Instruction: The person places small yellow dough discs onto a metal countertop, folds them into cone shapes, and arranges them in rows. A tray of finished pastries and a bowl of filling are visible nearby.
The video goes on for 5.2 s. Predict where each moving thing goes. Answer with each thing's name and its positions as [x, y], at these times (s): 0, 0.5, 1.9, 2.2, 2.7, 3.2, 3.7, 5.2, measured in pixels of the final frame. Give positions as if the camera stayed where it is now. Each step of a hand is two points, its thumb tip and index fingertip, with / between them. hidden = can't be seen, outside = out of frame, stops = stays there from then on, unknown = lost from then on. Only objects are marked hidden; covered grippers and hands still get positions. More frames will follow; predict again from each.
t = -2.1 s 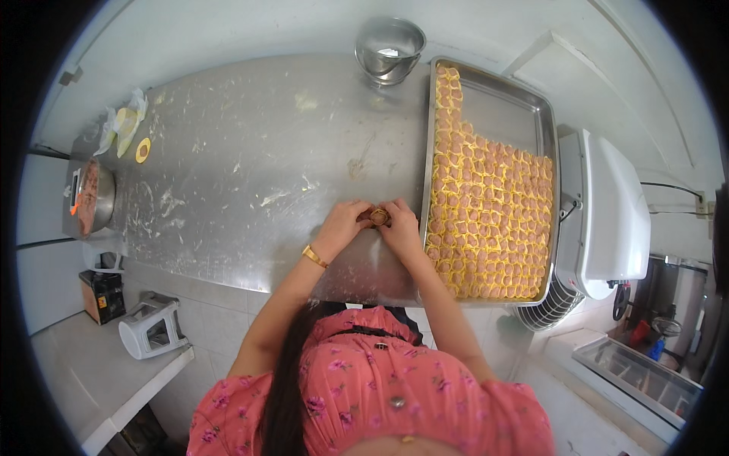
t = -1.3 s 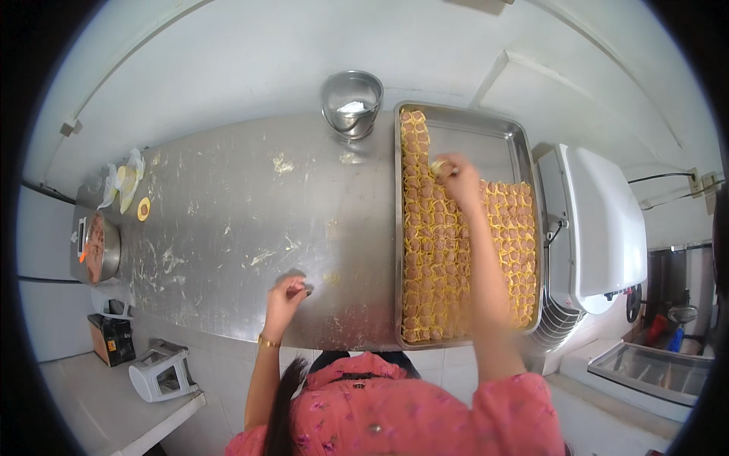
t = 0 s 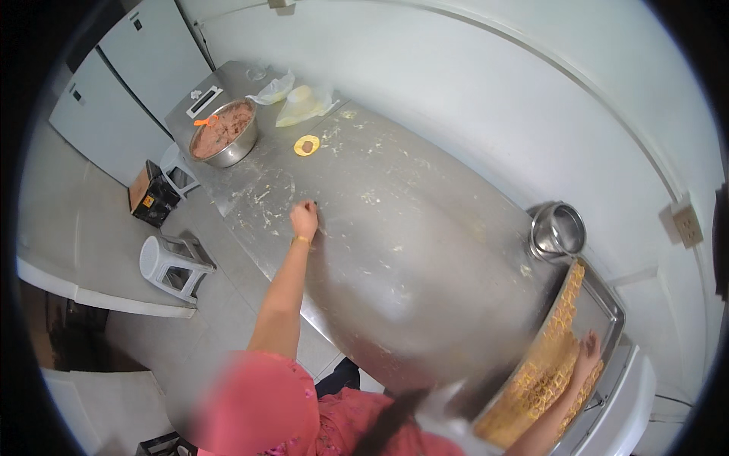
yellow wrapper with meat filling: [306, 145] [312, 144] [415, 328] [413, 326] [413, 328] [423, 323] [426, 332] [417, 338]
left hand: [311, 202]/[310, 204] [307, 151]/[305, 156] [400, 326]/[411, 314] [398, 320]/[410, 310] [404, 322]/[410, 317] [413, 319]/[414, 315] [411, 328]/[414, 324] [410, 339]/[415, 327]
right hand: [584, 342]/[592, 332] [515, 378]/[518, 365] [421, 331]/[424, 325] [419, 335]/[425, 322] [418, 335]/[422, 324] [423, 333]/[435, 324] [430, 341]/[439, 329] [425, 344]/[424, 332]

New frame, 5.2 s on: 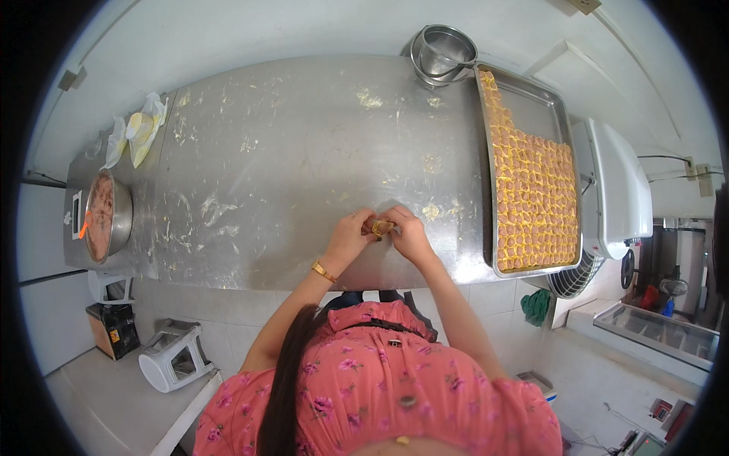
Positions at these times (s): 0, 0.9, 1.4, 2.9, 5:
yellow wrapper with meat filling: [379, 227] [384, 226] [386, 220] [495, 104] hidden
left hand: [377, 234]/[373, 220] [382, 233]/[374, 223] [380, 226]/[380, 211] [385, 253]/[382, 238] [339, 332]/[333, 324]
right hand: [393, 228]/[383, 217] [388, 229]/[384, 216] [401, 224]/[393, 211] [496, 108]/[493, 98] [509, 95]/[494, 113]

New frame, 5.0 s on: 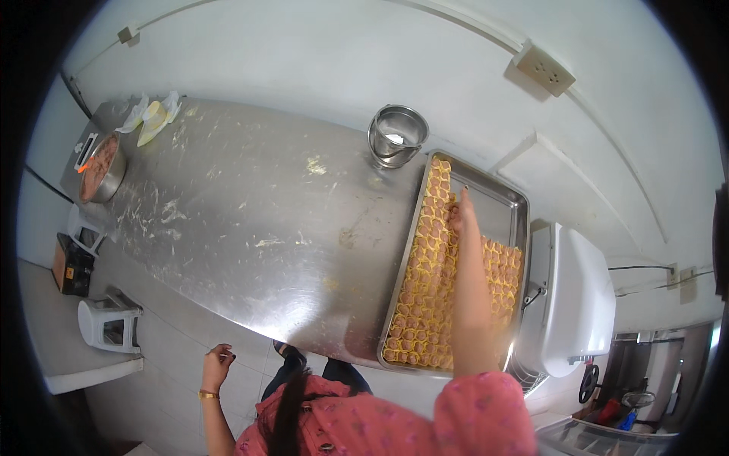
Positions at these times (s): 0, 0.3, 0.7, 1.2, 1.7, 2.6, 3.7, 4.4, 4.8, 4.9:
plastic pack of yellow wrappers: [154, 113] [154, 113] [154, 113] [154, 113] [168, 109] [137, 199] [120, 226] [113, 224] stops
left hand: [232, 358]/[230, 349] [224, 355]/[221, 347] [192, 359]/[189, 354] [149, 365]/[145, 361] [114, 348]/[113, 346] [116, 222]/[122, 205] [123, 225]/[124, 222] [117, 231]/[117, 222] stops
right hand: [465, 185]/[450, 202] [476, 184]/[466, 194] [360, 153]/[366, 144] [158, 152]/[161, 132] [163, 123]/[173, 96] [148, 193]/[154, 190] [130, 242]/[130, 239] [125, 237]/[127, 228] [134, 236]/[135, 235] [128, 235]/[130, 231]

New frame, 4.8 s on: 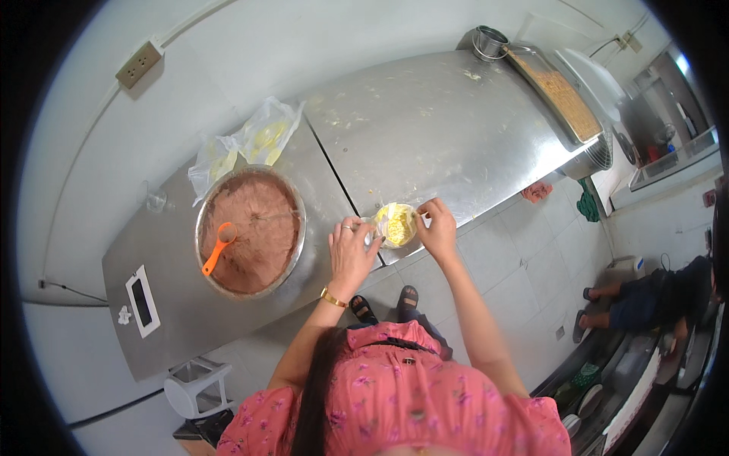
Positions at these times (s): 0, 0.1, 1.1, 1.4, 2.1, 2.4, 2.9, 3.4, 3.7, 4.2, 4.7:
plastic pack of yellow wrappers: [395, 225] [395, 224] [379, 233] [387, 229] [314, 172] [297, 163] stops
small stack of yellow wrappers: hidden hidden [386, 223] [391, 221] [458, 201] [469, 209] [396, 227] [366, 221] [366, 211] [372, 200] [360, 228]
round yellow dough wrapper: hidden hidden hidden hidden hidden hidden hidden hidden hidden [386, 181] [333, 106]
left hand: [378, 241]/[369, 235] [378, 240]/[369, 236] [389, 262]/[343, 227] [403, 250]/[356, 217] [332, 187]/[293, 187] [352, 185]/[310, 189] [372, 224]/[401, 213] [347, 219]/[371, 205] [350, 207]/[372, 196] [370, 196]/[369, 183] [356, 229]/[345, 219]
right hand: [412, 221]/[418, 215] [411, 223]/[416, 213] [396, 244]/[397, 219] [395, 243]/[399, 216] [477, 199]/[465, 197] [478, 214]/[473, 210] [406, 243]/[400, 229] [380, 232]/[374, 225] [381, 221]/[376, 216] [396, 169]/[392, 170] [344, 101]/[342, 93]

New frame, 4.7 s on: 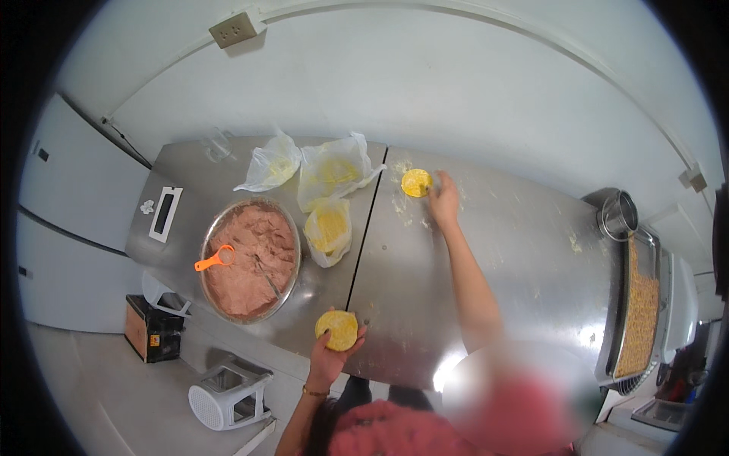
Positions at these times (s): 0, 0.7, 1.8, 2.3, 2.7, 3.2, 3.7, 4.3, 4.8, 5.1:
small stack of yellow wrappers: [336, 329] [344, 317] [367, 297] [342, 295] [349, 301] [353, 308] hidden hidden [344, 316] [355, 295]
left hand: [329, 331]/[334, 310] [314, 312]/[341, 296] [353, 291]/[370, 272] [323, 292]/[341, 273] [326, 299]/[346, 280] [331, 306]/[350, 285] unknown
right hand: [428, 187]/[433, 177] [418, 189]/[421, 172] [384, 300]/[380, 294] [455, 178]/[461, 169] [443, 193]/[442, 181] [420, 192]/[416, 179] [437, 186]/[440, 176] [434, 183]/[440, 178] [448, 184]/[447, 174] [374, 285]/[369, 265]

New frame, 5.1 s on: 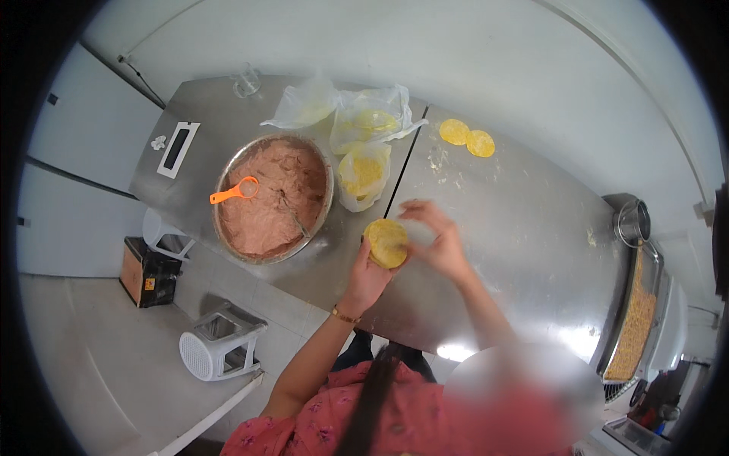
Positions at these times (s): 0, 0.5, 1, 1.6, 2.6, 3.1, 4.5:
small stack of yellow wrappers: [386, 243] [392, 256] [385, 265] [414, 258] [454, 253] [456, 257] [421, 249]
round yellow dough wrapper: hidden hidden [509, 186] [502, 156] stops
left hand: [362, 237]/[384, 221] [378, 249]/[401, 232] [369, 260]/[391, 246] [397, 254]/[413, 239] [433, 244]/[461, 238] [438, 250]/[464, 244] [402, 255]/[410, 243]
right hand: [410, 234]/[410, 212] [404, 269]/[399, 260] [521, 182]/[518, 175] [497, 175]/[499, 164] [454, 269]/[454, 264] [454, 273]/[455, 266] [525, 184]/[530, 174]

